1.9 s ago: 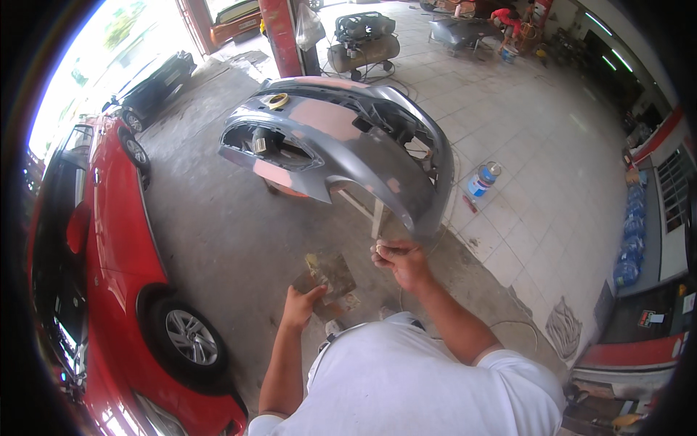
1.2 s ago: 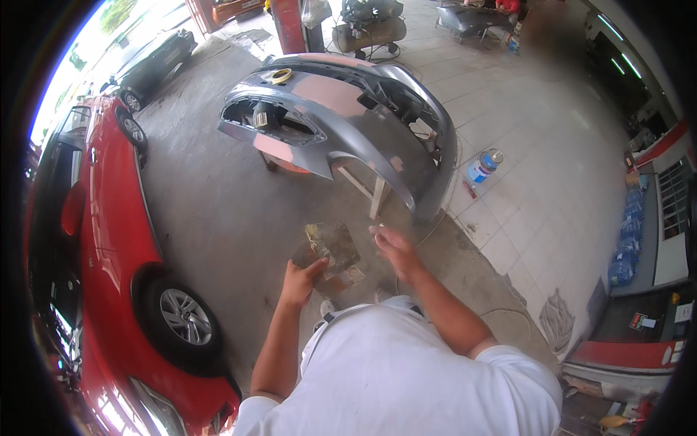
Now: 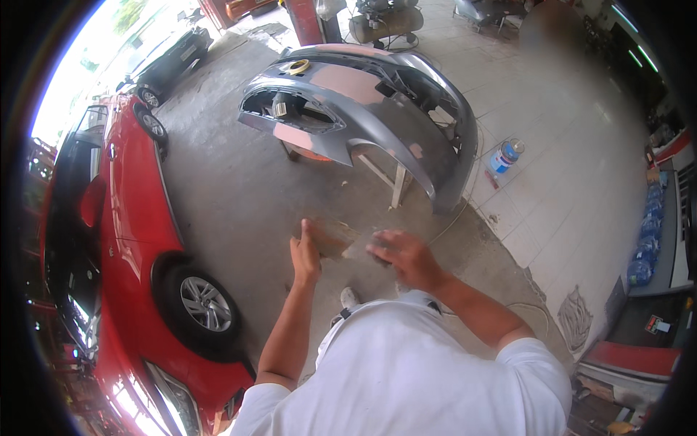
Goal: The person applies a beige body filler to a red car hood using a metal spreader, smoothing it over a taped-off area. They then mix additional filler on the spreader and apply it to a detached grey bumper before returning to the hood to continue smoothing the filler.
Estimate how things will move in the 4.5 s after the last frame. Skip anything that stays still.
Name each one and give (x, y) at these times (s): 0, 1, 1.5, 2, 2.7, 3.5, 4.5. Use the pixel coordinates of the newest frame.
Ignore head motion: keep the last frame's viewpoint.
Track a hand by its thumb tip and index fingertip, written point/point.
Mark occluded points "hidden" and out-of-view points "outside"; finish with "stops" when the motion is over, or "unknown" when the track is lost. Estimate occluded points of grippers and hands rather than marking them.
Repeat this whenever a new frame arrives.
metal spreader mottled with dried filler: (363, 246) (407, 190) (382, 223) (361, 222) (403, 237) (387, 251) hidden
metal spreader with orange stain: (330, 238) (317, 226) (341, 233) (360, 266) (325, 227) (365, 227) (381, 224)
left hand: (311, 223)/(312, 223) (310, 233)/(313, 228) (346, 239)/(344, 227) (351, 248)/(352, 243) (323, 231)/(321, 223) (367, 237)/(364, 218) (383, 242)/(386, 212)
right hand: (397, 250)/(371, 239) (413, 201)/(413, 186) (381, 211)/(387, 204) (364, 215)/(372, 201) (407, 226)/(400, 214) (379, 228)/(377, 245) (395, 218)/(394, 228)

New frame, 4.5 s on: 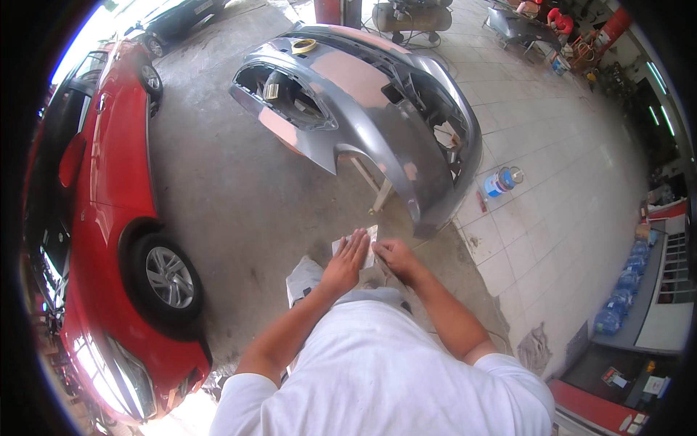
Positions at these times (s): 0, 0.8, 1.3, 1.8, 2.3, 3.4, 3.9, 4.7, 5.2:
metal spreader mottled with dried filler: hidden (383, 236) (384, 203) (417, 227) (414, 193) (306, 180) (294, 126) (294, 126) (283, 119)
metal spreader with orange stain: (357, 247) (368, 215) (364, 176) (395, 200) (377, 177) (269, 193) (249, 211) (244, 217) (243, 222)
left hand: (356, 266)/(365, 236) (327, 131)/(326, 114) (311, 123)/(285, 122) unknown
right hand: (373, 246)/(370, 254) (384, 210)/(386, 222) (378, 170)/(385, 177) (409, 194)/(415, 201) (393, 164)/(394, 170) (309, 175)/(310, 176) (298, 119)/(304, 121) (298, 117)/(304, 119) (289, 112)/(296, 113)

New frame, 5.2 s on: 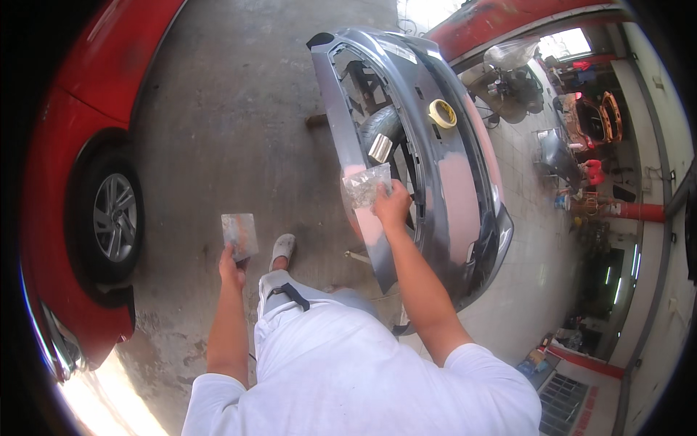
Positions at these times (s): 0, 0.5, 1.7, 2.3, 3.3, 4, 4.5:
metal spreader mottled with dried filler: (367, 186) (371, 192) (337, 236) (379, 314) (371, 365) (400, 362) (380, 389)
metal spreader with orange stain: (240, 235) (242, 235) (309, 226) (381, 271) (413, 339) (448, 361) (416, 373)
left hand: (228, 243)/(233, 241) (228, 243)/(233, 240) (328, 253)/(327, 232) (382, 294)/(386, 279) (372, 371)/(364, 362) (332, 395)/(320, 389) (382, 405)/(386, 388)
right hand: (381, 188)/(384, 193) (384, 190)/(388, 192) (347, 222)/(336, 213) (384, 311)/(368, 295) (405, 348)/(389, 347) (434, 364)/(420, 357) (410, 382)/(401, 373)

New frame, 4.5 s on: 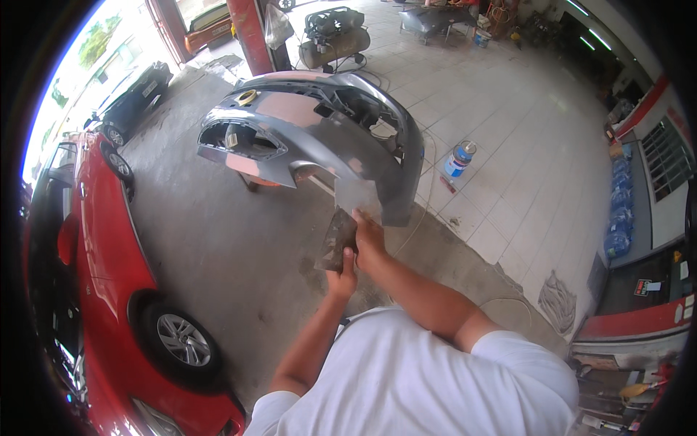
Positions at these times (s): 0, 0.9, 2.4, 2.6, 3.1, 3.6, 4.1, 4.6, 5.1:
metal spreader mottled with dried filler: (338, 240) (336, 236) (335, 255) (329, 266) (311, 287) (287, 289) (289, 305) (291, 320) (293, 296)
metal spreader with orange stain: (357, 199) (379, 223) (371, 248) (361, 251) (347, 272) (329, 272) (341, 287) (338, 289) (356, 258)
left hand: (350, 251)/(345, 235) (343, 243)/(343, 234) (348, 264)/(346, 257) (340, 272)/(338, 265) (337, 289)/(332, 286) (302, 288)/(290, 280) (350, 307)/(341, 301) (286, 314)/(288, 308) (271, 306)/(285, 297)
right hand: (359, 210)/(353, 215) (384, 237)/(384, 212) (370, 238)/(377, 228) (360, 244)/(369, 237) (340, 265)/(349, 253) (323, 262)/(327, 251) (336, 282)/(336, 261) (357, 274)/(338, 280) (363, 254)/(346, 250)

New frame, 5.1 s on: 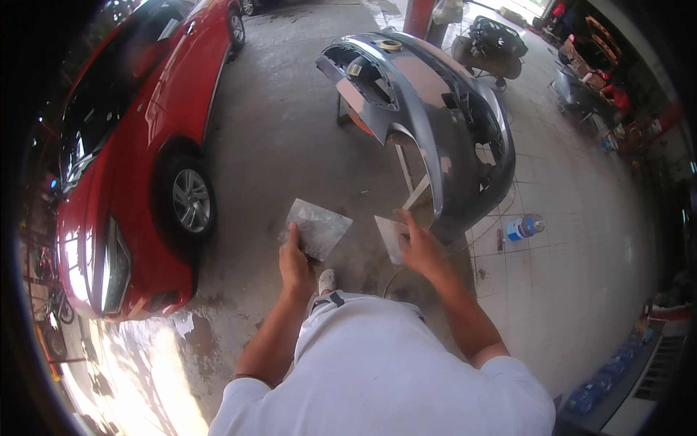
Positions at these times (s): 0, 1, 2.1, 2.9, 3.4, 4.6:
metal spreader mottled with dried filler: (318, 229) (419, 190) (445, 229) (587, 349) (538, 312) (565, 291)
metal spreader with orange stain: (392, 238) hidden (403, 199) (498, 235) (531, 301) (543, 309)
left hand: (294, 223)/(310, 224) (413, 239)/(427, 238) (405, 212)/(418, 208) (502, 244)/(498, 233) (526, 310)/(545, 290) (533, 313)/(554, 300)
right hand: (401, 239)/(390, 225) (425, 215)/(433, 198) (448, 239)/(446, 234) (586, 354)/(585, 352) (542, 321)/(538, 311) (565, 312)/(582, 276)

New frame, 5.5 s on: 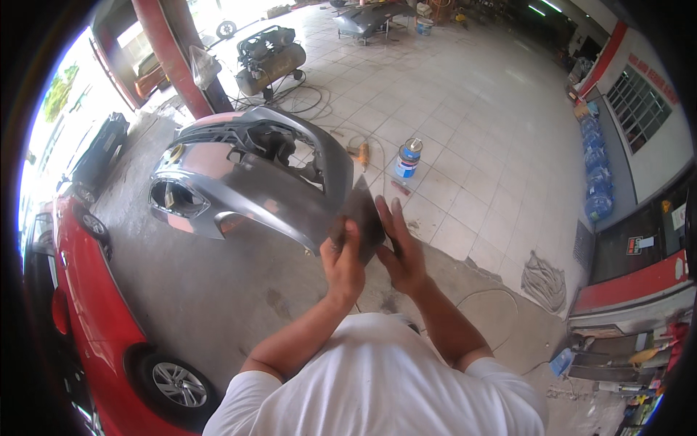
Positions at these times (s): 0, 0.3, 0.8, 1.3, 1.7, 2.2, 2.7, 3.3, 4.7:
metal spreader mottled with dried filler: (404, 230) (404, 231) (408, 217) (416, 245) (420, 263) (450, 274) (460, 255) (466, 175) (411, 161)
metal spreader with orange stain: (360, 220) (354, 243) (413, 254) (393, 222) (350, 214) (415, 278) (442, 259) (448, 175) (401, 154)
left hand: (343, 224)/(355, 223) (349, 254)/(349, 232) (398, 275)/(413, 239) (394, 241)/(396, 214) (341, 206)/(346, 212) (421, 261)/(416, 270) (403, 246)/(392, 236) (372, 272)/(367, 279) (400, 154)/(401, 156)
right hand: (386, 241)/(403, 196) (413, 227)/(417, 198) (439, 218)/(404, 194) (403, 243)/(398, 212) (427, 264)/(423, 265) (453, 279)/(454, 264) (452, 254)/(448, 255) (456, 173)/(455, 178) (420, 152)/(414, 143)

